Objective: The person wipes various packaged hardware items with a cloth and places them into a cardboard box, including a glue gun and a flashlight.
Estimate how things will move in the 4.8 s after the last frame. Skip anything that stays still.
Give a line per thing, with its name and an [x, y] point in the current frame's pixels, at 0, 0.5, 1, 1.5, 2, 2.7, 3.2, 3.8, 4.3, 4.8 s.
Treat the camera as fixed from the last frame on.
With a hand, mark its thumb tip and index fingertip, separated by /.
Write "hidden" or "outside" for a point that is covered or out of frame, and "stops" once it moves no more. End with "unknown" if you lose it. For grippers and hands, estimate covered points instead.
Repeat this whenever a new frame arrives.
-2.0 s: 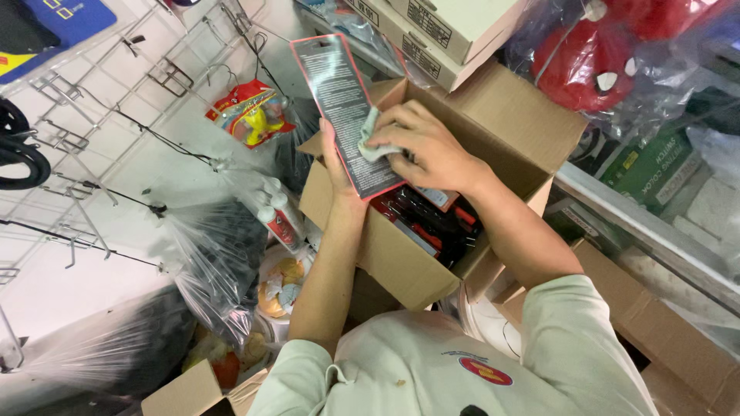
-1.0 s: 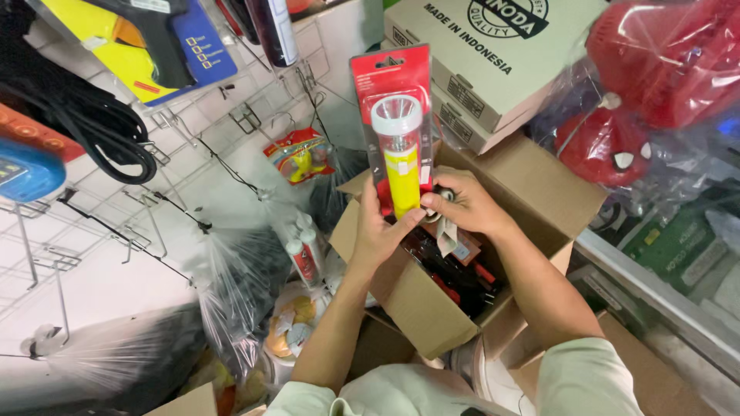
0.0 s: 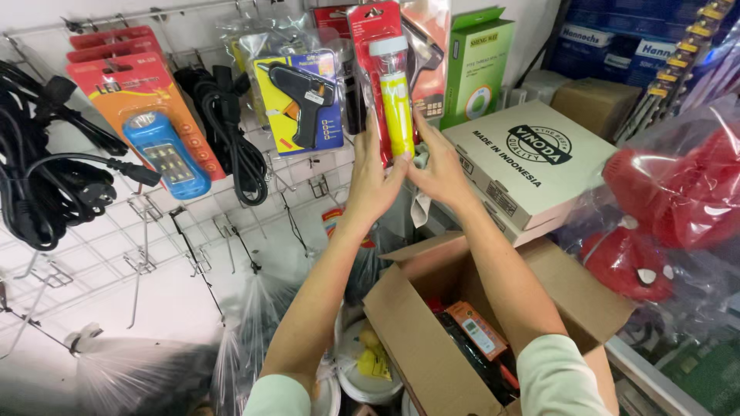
yellow flashlight in red blister pack: [387, 87] [382, 93] [364, 84] [371, 92] hidden hidden hidden hidden hidden hidden
black flashlight in red blister pack: hidden hidden hidden hidden hidden [475, 361] [475, 361] [475, 361] [459, 372] [470, 334]
pale wiping cloth: [421, 199] [423, 198] [407, 193] [424, 210] [505, 289] [527, 360] [529, 360] [509, 391] [495, 413] [511, 370]
left hand: [405, 155]/[367, 110] [401, 158]/[368, 113] [397, 145]/[353, 111] [416, 188]/[375, 156] [473, 277]/[468, 252] [482, 290]/[479, 275] [479, 292]/[477, 274] [471, 305]/[469, 284] [460, 312]/[463, 292] [462, 280]/[441, 254]
right hand: [402, 160]/[418, 105] [399, 162]/[410, 108] [384, 157]/[396, 103] [402, 177]/[413, 142] [483, 259]/[489, 258] [498, 328]/[492, 322] [486, 316]/[487, 308] [465, 365]/[465, 351] [454, 395]/[452, 344] [473, 341]/[470, 334]

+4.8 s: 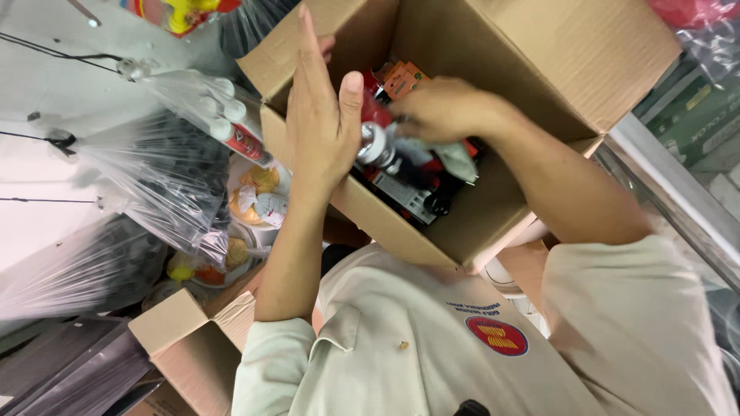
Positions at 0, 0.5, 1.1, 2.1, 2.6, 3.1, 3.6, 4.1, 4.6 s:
black flashlight in red blister pack: [391, 148] [394, 58] [387, 62] [410, 72] [391, 75] [423, 87] [390, 74] [347, 69] [348, 61]
pale wiping cloth: [453, 156] [458, 90] [413, 70] [445, 98] [417, 29] outside [427, 20] [473, 6] [391, 24]
left hand: [358, 72]/[304, 22] [420, 82]/[421, 39] [422, 88]/[398, 7] [426, 100]/[401, 7] [364, 61]/[392, 40] [396, 82]/[411, 43] [342, 67]/[379, 34] [273, 50]/[368, 14] [280, 42]/outside
right hand: [402, 136]/[398, 123] [436, 25]/outside [427, 49]/[403, 13] [439, 68]/[424, 44] [433, 29]/outside [459, 4]/outside outside outside [386, 39]/[373, 2]

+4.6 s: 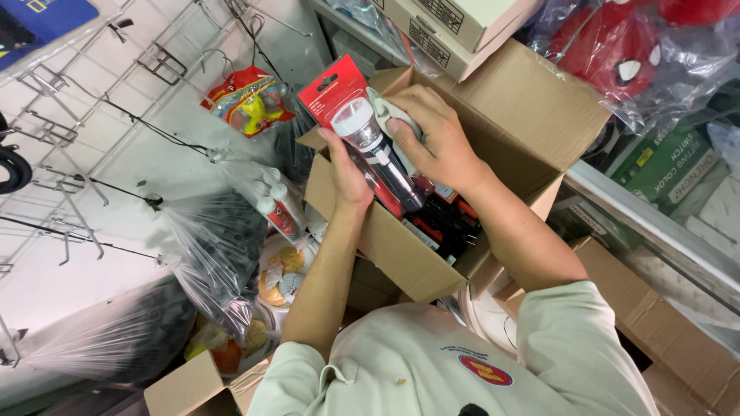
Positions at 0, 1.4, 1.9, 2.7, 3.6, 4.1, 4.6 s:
black flashlight in red blister pack: [365, 139] [351, 129] [279, 122] [295, 127] [299, 102] [277, 107] [349, 149]
pale wiping cloth: [393, 116] [361, 110] [410, 126] [403, 115] [382, 150] [396, 163] [323, 105]
left hand: [319, 130]/[347, 101] [322, 102]/[353, 90] [210, 119]/[259, 90] [226, 121]/[275, 86] [234, 139]/[256, 88] [232, 117]/[253, 80] [299, 137]/[340, 97]
right hand: [390, 124]/[382, 104] [373, 150]/[347, 125] [416, 136]/[403, 120] [413, 125]/[400, 104] [372, 148]/[374, 104] [402, 128]/[400, 97] [328, 139]/[312, 94]

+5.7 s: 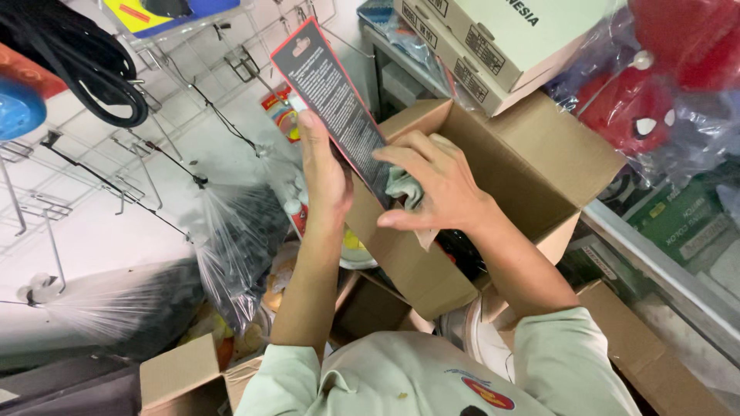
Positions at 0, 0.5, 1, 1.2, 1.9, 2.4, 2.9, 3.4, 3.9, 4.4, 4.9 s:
black flashlight in red blister pack: [338, 113] [385, 78] outside outside outside outside outside hidden hidden hidden hidden
pale wiping cloth: [407, 194] [433, 197] [390, 112] [377, 84] [384, 54] [387, 31] [410, 54] [480, 142] [473, 146] [480, 196] [482, 209]
left hand: [301, 114]/[329, 89] [403, 172]/[335, 71] [343, 21]/outside outside outside outside [374, 39]/outside [478, 161]/[460, 102] [447, 155]/[451, 136] [451, 166]/[446, 139] [447, 163]/[439, 136]
right hand: [387, 210]/[387, 158] [404, 167]/[395, 144] [354, 85]/outside [336, 47]/outside [351, 4]/outside outside outside [487, 101]/[488, 89] [466, 152]/[464, 136] [463, 175]/[468, 166] [475, 201]/[479, 194]

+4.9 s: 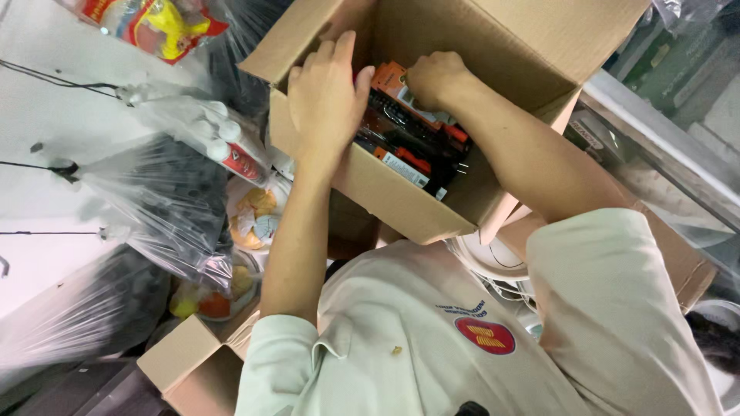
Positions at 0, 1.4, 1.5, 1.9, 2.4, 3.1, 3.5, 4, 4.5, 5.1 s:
pale wiping cloth: [430, 111] [402, 28] [384, 57] [394, 26] [398, 48] [414, 53] [420, 49] [423, 52] [387, 54] [408, 43]
orange remote control box: [405, 92] [358, 50] [348, 52] [345, 49] [367, 50] [374, 69] [377, 60] [375, 66] [359, 65] [369, 64]
left hand: [369, 71]/[348, 33] [385, 81]/[332, 5] [372, 79]/[323, 1] [373, 74]/[321, 7] [390, 79]/[353, 4] [385, 91]/[377, 30] [379, 82]/[367, 32] [375, 81]/[364, 36] [369, 73]/[354, 31] [372, 75]/[359, 32]
right hand: [420, 103]/[423, 91] [366, 17]/outside [361, 63]/[351, 10] [398, 18]/outside [399, 49]/[376, 23] [387, 41]/[379, 22] [393, 20]/[395, 21] [395, 23]/[396, 16] [376, 50]/[368, 20] [393, 37]/outside

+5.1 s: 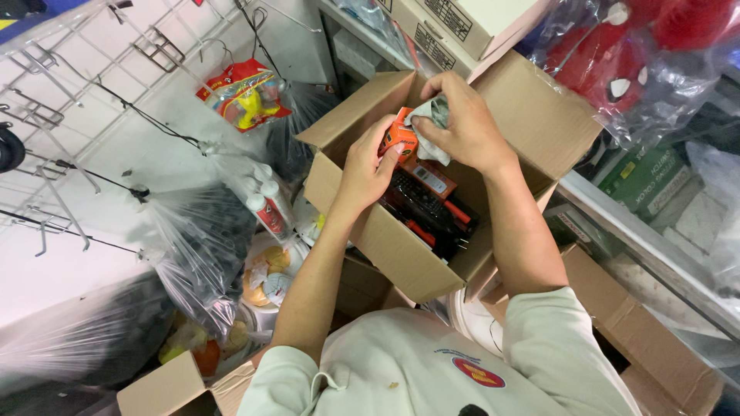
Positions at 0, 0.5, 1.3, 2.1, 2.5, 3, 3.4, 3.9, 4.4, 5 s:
pale wiping cloth: [430, 127] [425, 119] [415, 159] [385, 141] [423, 104] [392, 167] [401, 88] [440, 94] [391, 146] [427, 177]
orange remote control box: [399, 139] [391, 128] [370, 131] [339, 118] [389, 134] [327, 113] [383, 128] [341, 111] [357, 139] [327, 133]
left hand: [400, 146]/[395, 116] [393, 136]/[381, 108] [364, 123]/[347, 93] [306, 107]/[299, 90] [367, 97]/[364, 77] [280, 93]/[302, 71] [361, 93]/[383, 75] [301, 85]/[326, 73] [315, 92]/[349, 92] [274, 96]/[321, 82]
right hand: [419, 122]/[429, 92] [415, 111]/[419, 93] [388, 155]/[387, 122] [387, 161]/[378, 143] [416, 100]/[429, 79] [410, 163]/[391, 157] [405, 102]/[409, 73] [441, 87]/[445, 63] [388, 145]/[378, 131] [414, 154]/[408, 146]

